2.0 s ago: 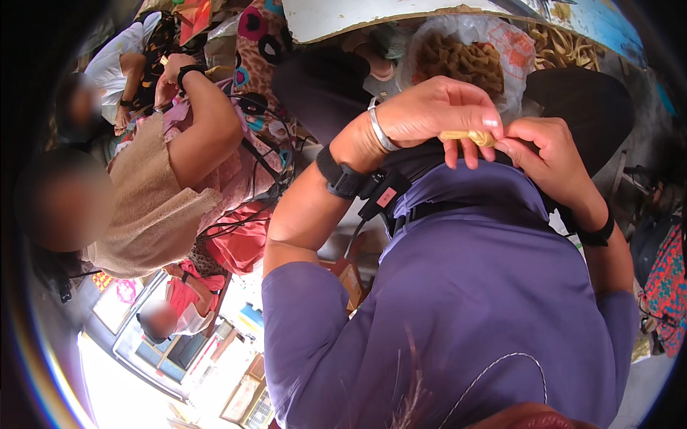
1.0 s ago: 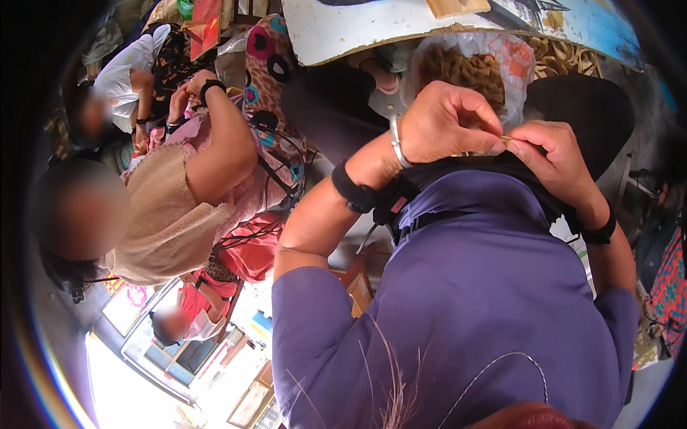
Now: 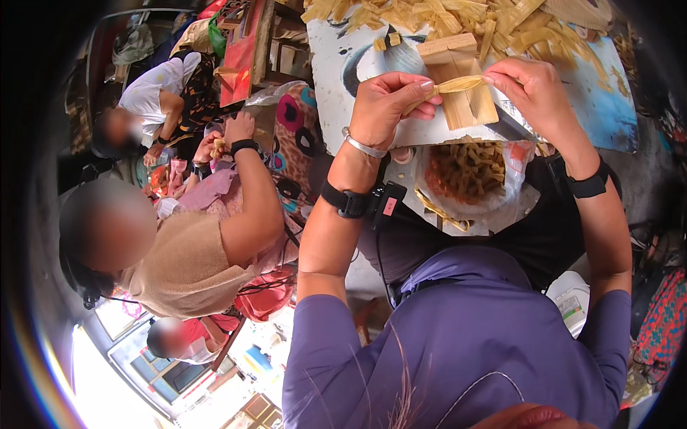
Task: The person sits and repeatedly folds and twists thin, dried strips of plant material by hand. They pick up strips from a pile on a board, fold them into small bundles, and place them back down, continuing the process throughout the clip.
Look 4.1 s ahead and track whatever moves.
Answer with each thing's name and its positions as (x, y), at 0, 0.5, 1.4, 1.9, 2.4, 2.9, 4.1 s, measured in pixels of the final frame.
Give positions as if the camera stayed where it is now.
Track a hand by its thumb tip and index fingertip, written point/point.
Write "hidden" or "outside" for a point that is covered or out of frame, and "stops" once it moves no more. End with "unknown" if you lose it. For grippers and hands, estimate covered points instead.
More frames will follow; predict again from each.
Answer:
short knotted yellow strip: (451, 87) (443, 122) hidden hidden hidden hidden hidden
long yellow dried strip: hidden hidden hidden hidden (552, 123) (602, 150) (456, 250)
left hand: (426, 83)/(431, 84) (426, 111)/(441, 114) (446, 193)/(446, 188) (430, 198)/(430, 198) (453, 192)/(451, 191) (460, 187)/(459, 183) (411, 305)/(411, 291)
right hand: (488, 76)/(491, 73) (520, 37)/(505, 5) (590, 153)/(588, 146) (527, 146)/(539, 123) (557, 142)/(557, 136) (602, 169)/(605, 156) (444, 278)/(443, 264)

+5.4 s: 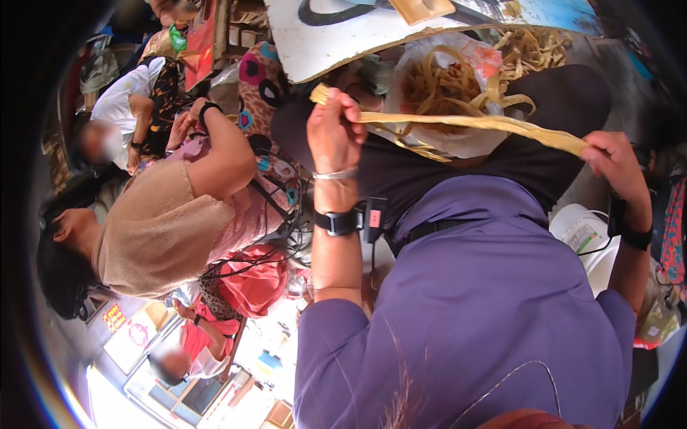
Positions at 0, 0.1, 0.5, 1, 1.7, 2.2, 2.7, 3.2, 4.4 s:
long yellow dried strip: (462, 121) (466, 116) (482, 115) (448, 146) (433, 114) (456, 126) (462, 104) (471, 104) (485, 109)
left hand: (330, 90)/(346, 104) (332, 83)/(347, 96) (468, 92)/(483, 101) (424, 122)/(426, 103) (427, 131)/(425, 113) (440, 129)/(431, 118) (450, 102)/(447, 112) (414, 114)/(414, 90) (463, 105)/(467, 94)
right hand: (583, 154)/(584, 156) (597, 143)/(593, 143) (505, 134)/(502, 128) (486, 144)/(465, 143) (446, 102)/(443, 91) (473, 131)/(457, 127) (481, 119)/(462, 98) (509, 114)/(498, 110) (486, 105)/(494, 132)

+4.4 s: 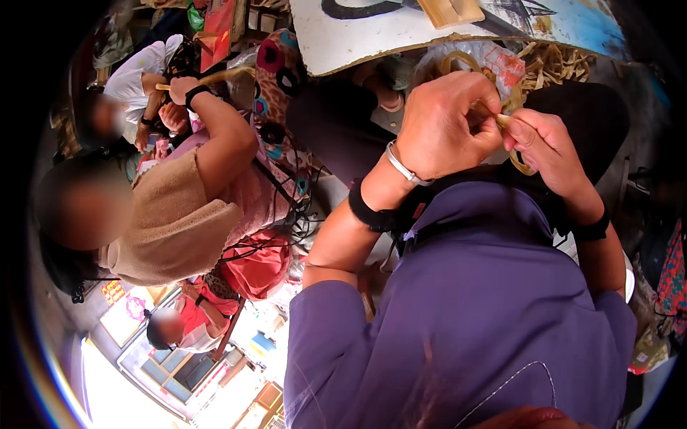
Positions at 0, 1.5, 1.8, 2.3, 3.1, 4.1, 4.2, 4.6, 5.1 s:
long yellow dried strip: (507, 127) (498, 49) (520, 62) (528, 91) (531, 126) (532, 103) (525, 101) (519, 132) (511, 115)
small yellow strip knot: hidden outside (447, 62) (500, 128) hidden hidden hidden hidden hidden
left hand: (485, 120)/(491, 110) outside (434, 57)/(433, 50) (501, 134)/(495, 109) (467, 98)/(456, 105) (514, 129)/(516, 124) (509, 127)/(516, 123) (508, 128)/(505, 119) (503, 112)/(494, 103)
right hand: (509, 123)/(513, 149) outside (575, 52)/(570, 31) (504, 88)/(497, 95) (546, 143)/(545, 131) (536, 93)/(535, 81) (527, 92)/(525, 82) (521, 143)/(513, 131) (525, 117)/(507, 97)

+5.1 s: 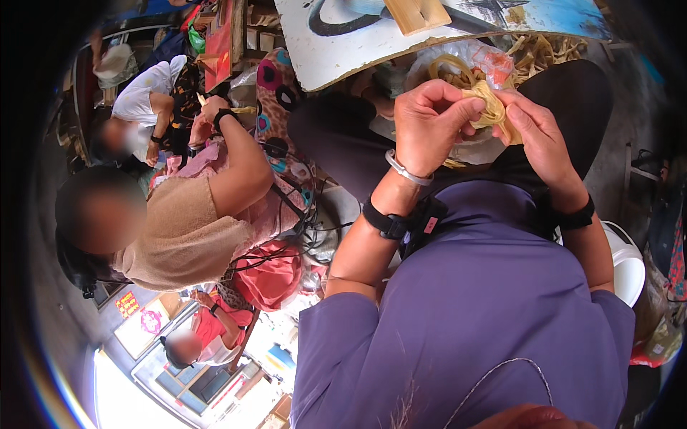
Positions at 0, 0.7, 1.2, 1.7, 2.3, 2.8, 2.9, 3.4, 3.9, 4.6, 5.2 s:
long yellow dried strip: (491, 109) (470, 117) (478, 126) (473, 133) (469, 119) (478, 137) (478, 137) (471, 74) (415, 4) (515, 50) (498, 103)
left hand: (481, 108)/(472, 101) (470, 126)/(467, 105) (456, 128)/(453, 125) (465, 98)/(485, 131) (458, 124)/(448, 110) (464, 147)/(457, 141) (464, 143)/(456, 144) (438, 64)/(441, 62) (378, 2)/(386, 2) (405, 53)/(417, 51) (511, 94)/(507, 88)
right hand: (504, 110)/(486, 93) (492, 125)/(483, 116) (493, 129)/(491, 123) (498, 130)/(497, 125) (477, 131)/(463, 110) (477, 152)/(466, 119) (482, 147)/(471, 113) (483, 90)/(470, 63) outside (526, 10)/outside (504, 159)/(501, 147)

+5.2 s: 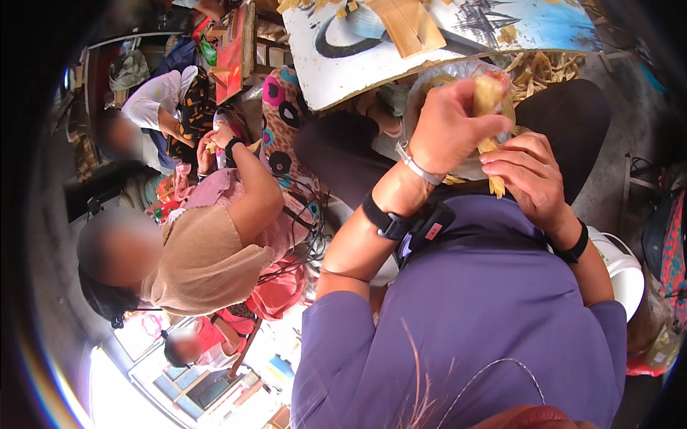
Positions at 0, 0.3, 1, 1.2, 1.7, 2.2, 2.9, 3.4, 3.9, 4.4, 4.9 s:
long yellow dried strip: (491, 123) (560, 150) (521, 136) (521, 129) (496, 129) (472, 143) (469, 132) (464, 125) (460, 98) (408, 12) (491, 80)
left hand: (503, 114)/(500, 107) (525, 118)/(534, 101) (511, 133)/(515, 124) (504, 124)/(502, 110) (472, 115)/(471, 116) (487, 159)/(487, 141) (431, 110)/(450, 117) (451, 140)/(451, 126) (442, 102)/(438, 95) (394, 29)/(386, 21) (384, 60)/(401, 60)
right hand: (496, 178)/(492, 166) (600, 157)/(582, 144) (526, 148)/(517, 138) (539, 128)/(518, 117) (512, 135)/(508, 125) (498, 163)/(501, 159) (490, 142)/(488, 143) (478, 127)/(475, 118) (475, 92)/(472, 94) (431, 7)/outside (499, 16)/(496, 6)

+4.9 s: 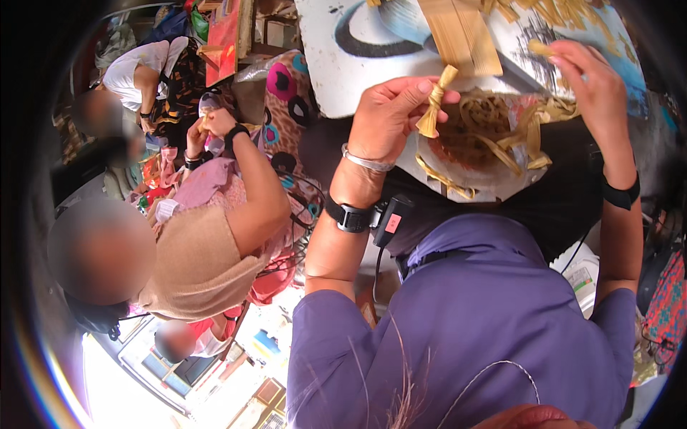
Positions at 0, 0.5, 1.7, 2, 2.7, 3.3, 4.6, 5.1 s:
long yellow dried strip: (532, 123) (491, 190) (533, 208) (520, 196) (490, 180) (505, 178) (502, 164) (472, 45)
left hand: (429, 82)/(444, 82) (486, 181)/(495, 187) (512, 200)/(510, 195) (519, 194)/(509, 182) (513, 205)/(511, 176) (440, 141)/(461, 169) (485, 159)/(489, 162) (448, 50)/(443, 44)
right hand: (560, 60)/(559, 46) (491, 240)/(493, 239) (541, 226)/(530, 211) (528, 205)/(516, 180) (517, 202)/(515, 193) (523, 197)/(523, 186) (518, 169)/(516, 163) (502, 51)/(495, 33)

